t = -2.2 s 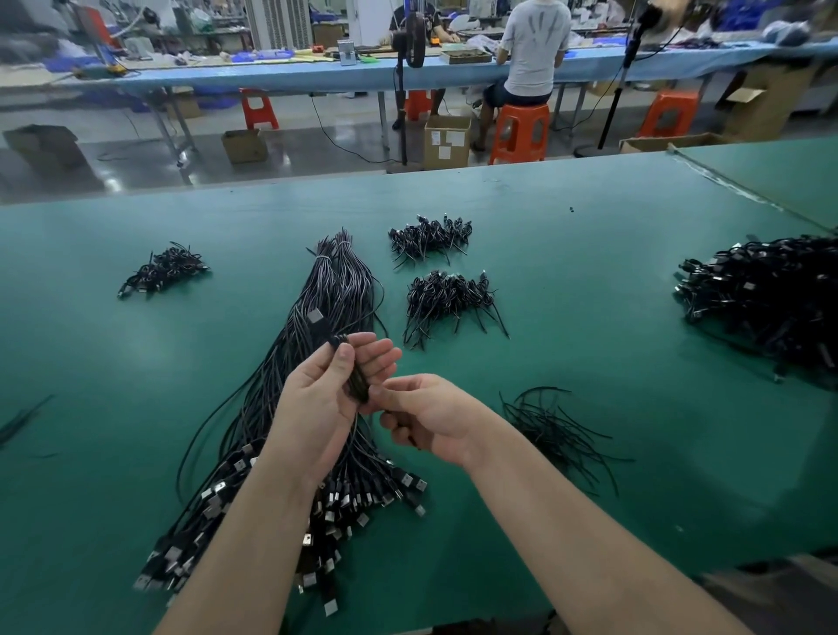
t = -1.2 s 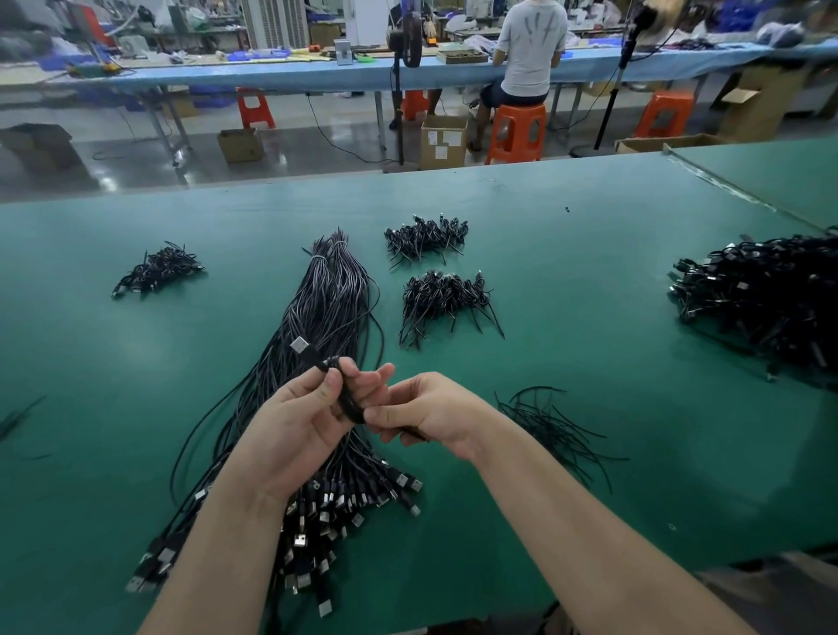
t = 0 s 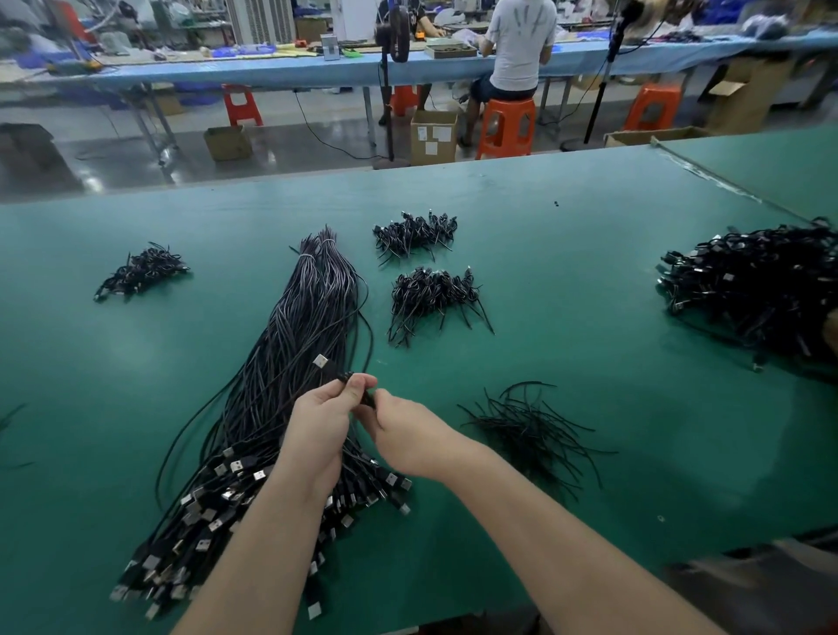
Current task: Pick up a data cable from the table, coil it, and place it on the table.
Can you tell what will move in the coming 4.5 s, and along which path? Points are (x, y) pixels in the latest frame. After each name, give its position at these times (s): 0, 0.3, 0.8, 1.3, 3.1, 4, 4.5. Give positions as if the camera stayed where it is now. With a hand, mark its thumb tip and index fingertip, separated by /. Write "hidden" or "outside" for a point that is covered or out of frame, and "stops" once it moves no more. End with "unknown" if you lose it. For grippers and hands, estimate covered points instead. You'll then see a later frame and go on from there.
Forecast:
black USB data cable: (365, 394) (379, 388) (381, 389) (374, 411) (409, 439) (393, 382) (391, 385)
black twist tie: hidden hidden hidden hidden (465, 389) (412, 378) (407, 378)
left hand: (360, 379)/(378, 383) (372, 391)/(388, 393) (373, 371)/(366, 380) (381, 385)/(371, 406) (436, 373)/(454, 373) (388, 391)/(402, 395) (385, 392)/(392, 402)
right hand: (357, 406)/(371, 418) (370, 390)/(368, 419) (375, 397)/(377, 425) (380, 399)/(378, 427) (402, 433)/(397, 446) (395, 391)/(401, 415) (397, 389)/(396, 408)

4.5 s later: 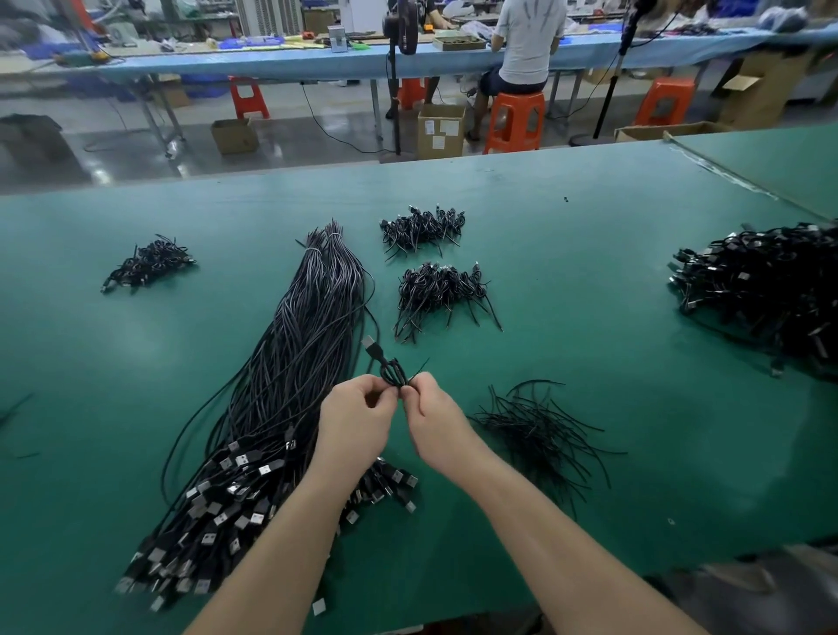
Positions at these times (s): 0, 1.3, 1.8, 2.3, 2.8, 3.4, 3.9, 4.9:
black USB data cable: (398, 381) (402, 392) (409, 400) (412, 403) (403, 413) (395, 409) (413, 391) (418, 383)
black twist tie: (414, 374) (403, 379) (398, 393) (403, 394) (399, 402) (392, 403) (402, 384) (404, 379)
left hand: (392, 388)/(399, 398) (403, 394)/(404, 399) (403, 402)/(404, 409) (402, 404)/(404, 402) (400, 408)/(401, 409) (388, 400)/(389, 403) (405, 390)/(403, 395) (395, 381)/(398, 382)
right hand: (404, 386)/(403, 405) (408, 388)/(415, 401) (408, 405)/(405, 402) (411, 402)/(418, 403) (403, 407)/(408, 406) (406, 377)/(405, 372) (407, 382)/(398, 385) (401, 363)/(411, 356)

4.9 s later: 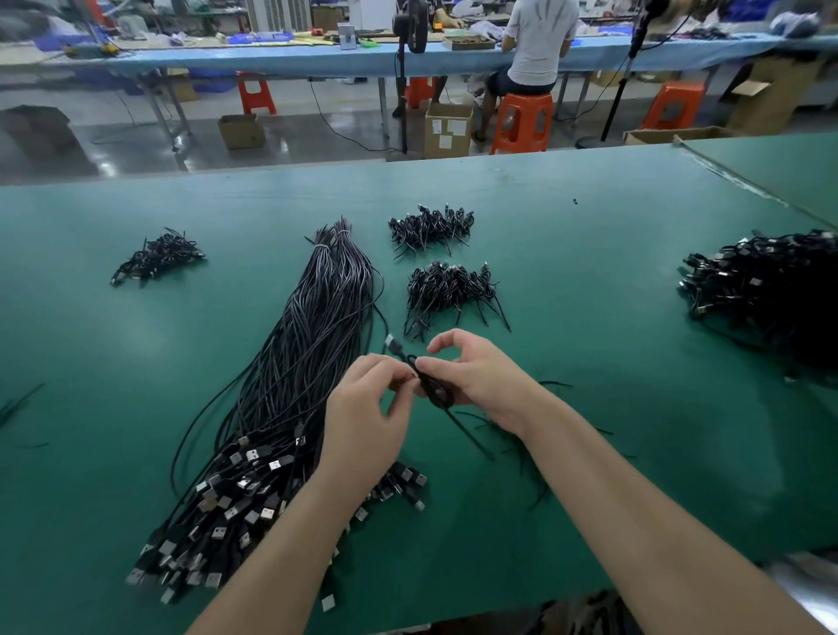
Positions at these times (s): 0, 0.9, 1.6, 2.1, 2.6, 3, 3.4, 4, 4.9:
black USB data cable: (431, 382) (445, 396) (427, 388) (416, 385) (432, 390) (417, 374) (416, 380) (424, 383) (415, 374)
right hand: (414, 361)/(424, 355) (424, 378)/(426, 376) (408, 373)/(416, 374) (409, 384)/(404, 384) (423, 373)/(414, 379) (408, 364)/(405, 375) (416, 366)/(405, 373) (408, 364)/(416, 359) (414, 385)/(408, 371)

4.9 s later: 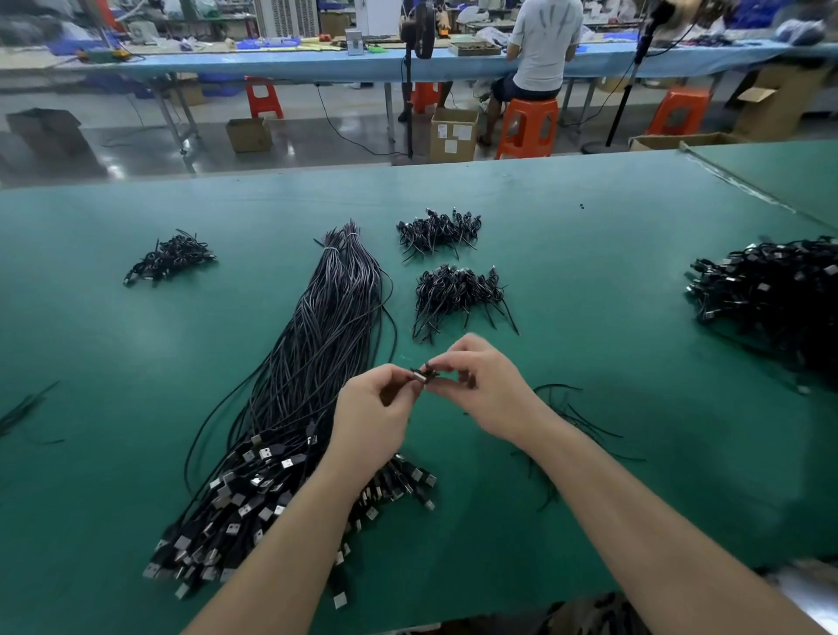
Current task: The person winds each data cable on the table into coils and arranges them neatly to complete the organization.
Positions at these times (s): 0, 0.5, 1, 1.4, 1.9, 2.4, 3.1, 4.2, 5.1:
black USB data cable: (427, 374) (437, 388) (432, 380) (441, 385) (453, 394) (435, 380) (434, 371) (472, 346) (465, 287)
black twist tie: (424, 378) (429, 384) (426, 382) (425, 383) (438, 389) (431, 385) (434, 378) hidden hidden
left hand: (414, 382)/(422, 391) (417, 387)/(418, 395) (415, 382)/(414, 392) (415, 385)/(416, 396) (425, 391)/(426, 399) (429, 391)/(430, 403) (428, 381)/(433, 387) (356, 373)/(332, 342) (359, 377)/(335, 344)
right hand: (427, 386)/(420, 372) (431, 376)/(428, 379) (426, 378)/(424, 381) (443, 377)/(423, 380) (433, 378)/(435, 373) (431, 381)/(424, 379) (442, 388)/(435, 376) (464, 331)/(463, 343) (460, 278)/(477, 277)

